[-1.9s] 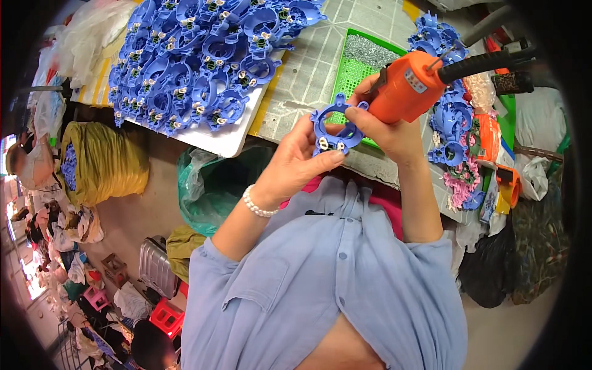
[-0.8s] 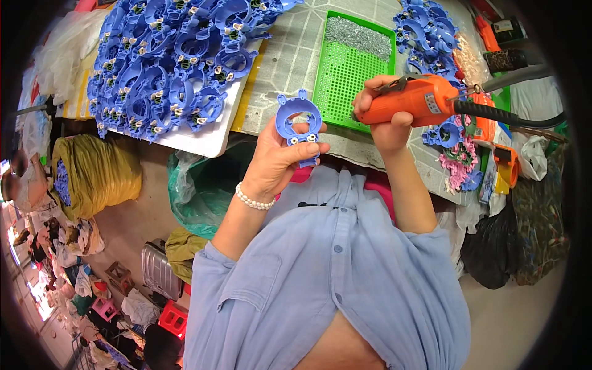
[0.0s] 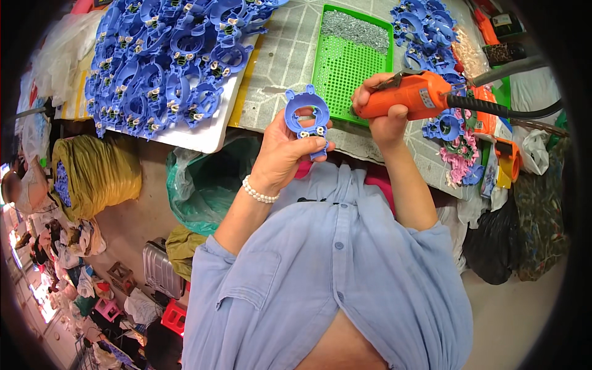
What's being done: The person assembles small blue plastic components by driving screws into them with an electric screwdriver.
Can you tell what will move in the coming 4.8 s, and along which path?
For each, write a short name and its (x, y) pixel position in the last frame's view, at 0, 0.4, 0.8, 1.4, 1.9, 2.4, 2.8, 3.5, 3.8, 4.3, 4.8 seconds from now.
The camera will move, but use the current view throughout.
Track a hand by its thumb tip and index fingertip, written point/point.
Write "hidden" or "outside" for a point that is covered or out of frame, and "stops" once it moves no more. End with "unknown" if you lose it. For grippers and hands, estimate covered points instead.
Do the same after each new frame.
orange electric screwdriver: (405, 97) (425, 103) (442, 155) (431, 157) (421, 108) (406, 101) (423, 105) (430, 168) (417, 176) (426, 169) (413, 139)
blue plastic ring component: (307, 115) (310, 116) (317, 116) (321, 117) (307, 115) (310, 116) (314, 119) (325, 122) (324, 123) (316, 131) (234, 169)
left hand: (325, 141)/(316, 110) (327, 139)/(317, 113) (335, 140)/(323, 114) (339, 140)/(321, 116) (327, 130)/(316, 108) (329, 131)/(318, 110) (331, 140)/(318, 110) (345, 142)/(326, 117) (347, 143)/(325, 118) (327, 157)/(314, 128) (245, 170)/(238, 165)
right hand: (403, 115)/(368, 80) (430, 125)/(379, 75) (467, 208)/(400, 111) (441, 209)/(376, 118) (426, 129)/(377, 80) (404, 118)/(367, 80) (428, 127)/(376, 72) (454, 222)/(380, 123) (439, 225)/(364, 130) (469, 227)/(400, 123) (466, 185)/(382, 98)

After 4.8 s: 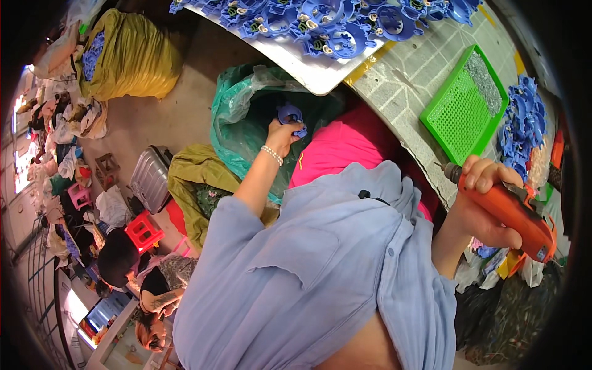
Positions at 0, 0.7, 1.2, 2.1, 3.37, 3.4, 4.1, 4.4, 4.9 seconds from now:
orange electric screwdriver: (507, 211) (510, 202) (515, 196) (524, 188) (507, 187) (507, 187) (513, 195) (514, 244) (503, 237)
blue plastic ring component: (324, 12) (324, 12) (324, 12) (337, 42) (422, 146) (422, 146) (424, 148) (427, 146) (431, 148)
left hand: (303, 125)/(297, 115) (287, 118)/(280, 112) (322, 37)/(302, 8) (346, 67)/(332, 20) (422, 177)/(427, 146) (423, 177)/(428, 146) (427, 176)/(430, 151) (429, 174)/(433, 151) (435, 177)/(436, 152)
right hand: (514, 264)/(510, 169) (516, 242)/(504, 160) (515, 225)/(500, 152) (523, 208)/(506, 145) (503, 200)/(493, 151) (503, 200)/(493, 151) (510, 211)/(500, 154) (503, 282)/(520, 199) (492, 270)/(495, 185)

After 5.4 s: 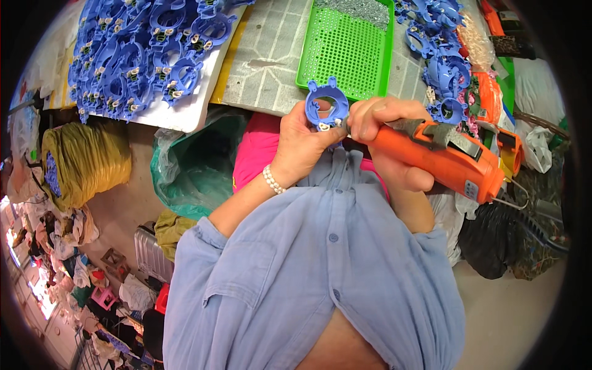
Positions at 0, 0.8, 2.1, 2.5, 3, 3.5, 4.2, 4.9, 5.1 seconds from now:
orange electric screwdriver: (435, 157) (429, 87) (468, 171) (450, 170) (457, 161) (434, 108) (431, 85) (425, 69) (420, 70)
blue plastic ring component: (327, 106) (325, 109) (340, 104) (337, 102) (313, 108) (226, 143) hidden hidden hidden
left hand: (346, 129)/(333, 109) (342, 127)/(334, 109) (356, 132)/(344, 105) (359, 128)/(344, 107) (327, 137)/(315, 110) (236, 145)/(233, 143) (223, 151)/(220, 149) outside outside
right hand: (434, 209)/(384, 110) (434, 106)/(388, 58) (484, 245)/(441, 116) (467, 229)/(401, 110) (488, 228)/(433, 105) (484, 154)/(402, 61) (471, 120)/(397, 49) (432, 90)/(384, 50) (421, 89)/(381, 53)

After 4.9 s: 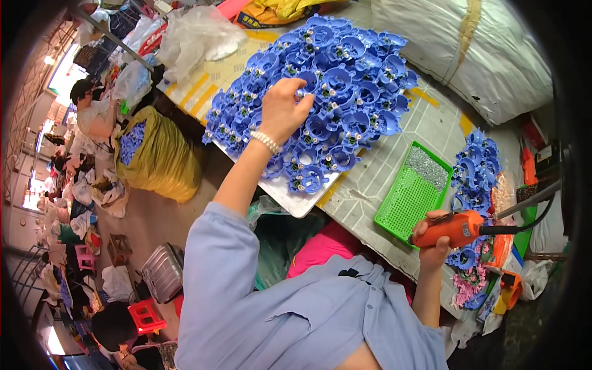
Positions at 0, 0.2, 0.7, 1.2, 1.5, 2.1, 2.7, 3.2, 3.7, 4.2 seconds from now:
orange electric screwdriver: (450, 229) (447, 230) (450, 233) (469, 220) (465, 221) (457, 236) (455, 240) (460, 245) (461, 281) (449, 277)
blue plastic ring component: hidden hidden (324, 59) (360, 200) (378, 241) (380, 236) (386, 238) (389, 239) (391, 241) (393, 242)
left hand: (313, 99)/(305, 86) (340, 98)/(323, 72) (333, 67)/(318, 69) (363, 196)/(365, 196) (376, 250)/(383, 232) (380, 249)/(382, 238) (388, 256)/(387, 239) (388, 258)/(387, 239) (392, 259)/(392, 240) (393, 261)/(390, 242)
right hand: (448, 243)/(433, 213) (443, 241)/(430, 214) (446, 244)/(435, 216) (462, 229)/(451, 207) (458, 227)/(448, 206) (449, 244)/(439, 218) (448, 247)/(440, 221) (453, 254)/(443, 223) (464, 313)/(450, 249) (450, 305)/(433, 247)

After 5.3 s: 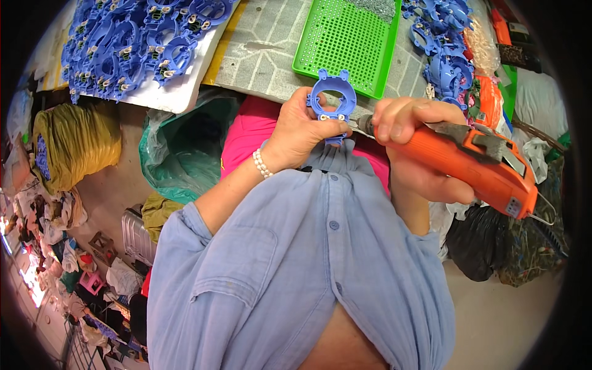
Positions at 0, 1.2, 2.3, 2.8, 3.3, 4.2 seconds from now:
orange electric screwdriver: (460, 165) (475, 144) (436, 85) (483, 166) (460, 166) (455, 137)
blue plastic ring component: (333, 98) (328, 94) (336, 92) (345, 92) (348, 94) (249, 112)
left hand: (347, 125)/(327, 102) (342, 121)/(322, 94) (344, 119)/(329, 87) (353, 120)/(340, 87) (358, 120)/(343, 93) (260, 133)/(241, 108)
right hand: (461, 219)/(417, 107) (481, 192)/(443, 88) (433, 101)/(399, 55) (486, 230)/(466, 103) (465, 228)/(420, 106) (487, 202)/(437, 84)

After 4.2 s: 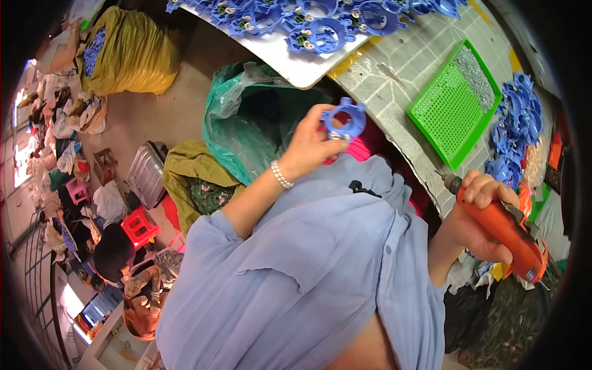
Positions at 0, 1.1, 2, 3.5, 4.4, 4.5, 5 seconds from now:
orange electric screwdriver: (501, 228) (496, 210) (504, 196) (500, 180) (499, 257) (493, 253) (485, 239)
blue plastic ring component: (324, 35) (324, 35) (324, 32) (398, 143) (418, 150) stops
left hand: (347, 145)/(338, 113) (272, 107)/(272, 108) (313, 60)/(311, 42) (391, 163)/(394, 143) (410, 177)/(415, 147) (410, 178)/(415, 148) (416, 182)/(417, 152)
right hand: (500, 279)/(509, 190) (505, 249)/(492, 165) (504, 215)/(488, 152) (495, 187)/(487, 145) (484, 300)/(504, 208) (480, 296)/(495, 202) (470, 277)/(477, 187)

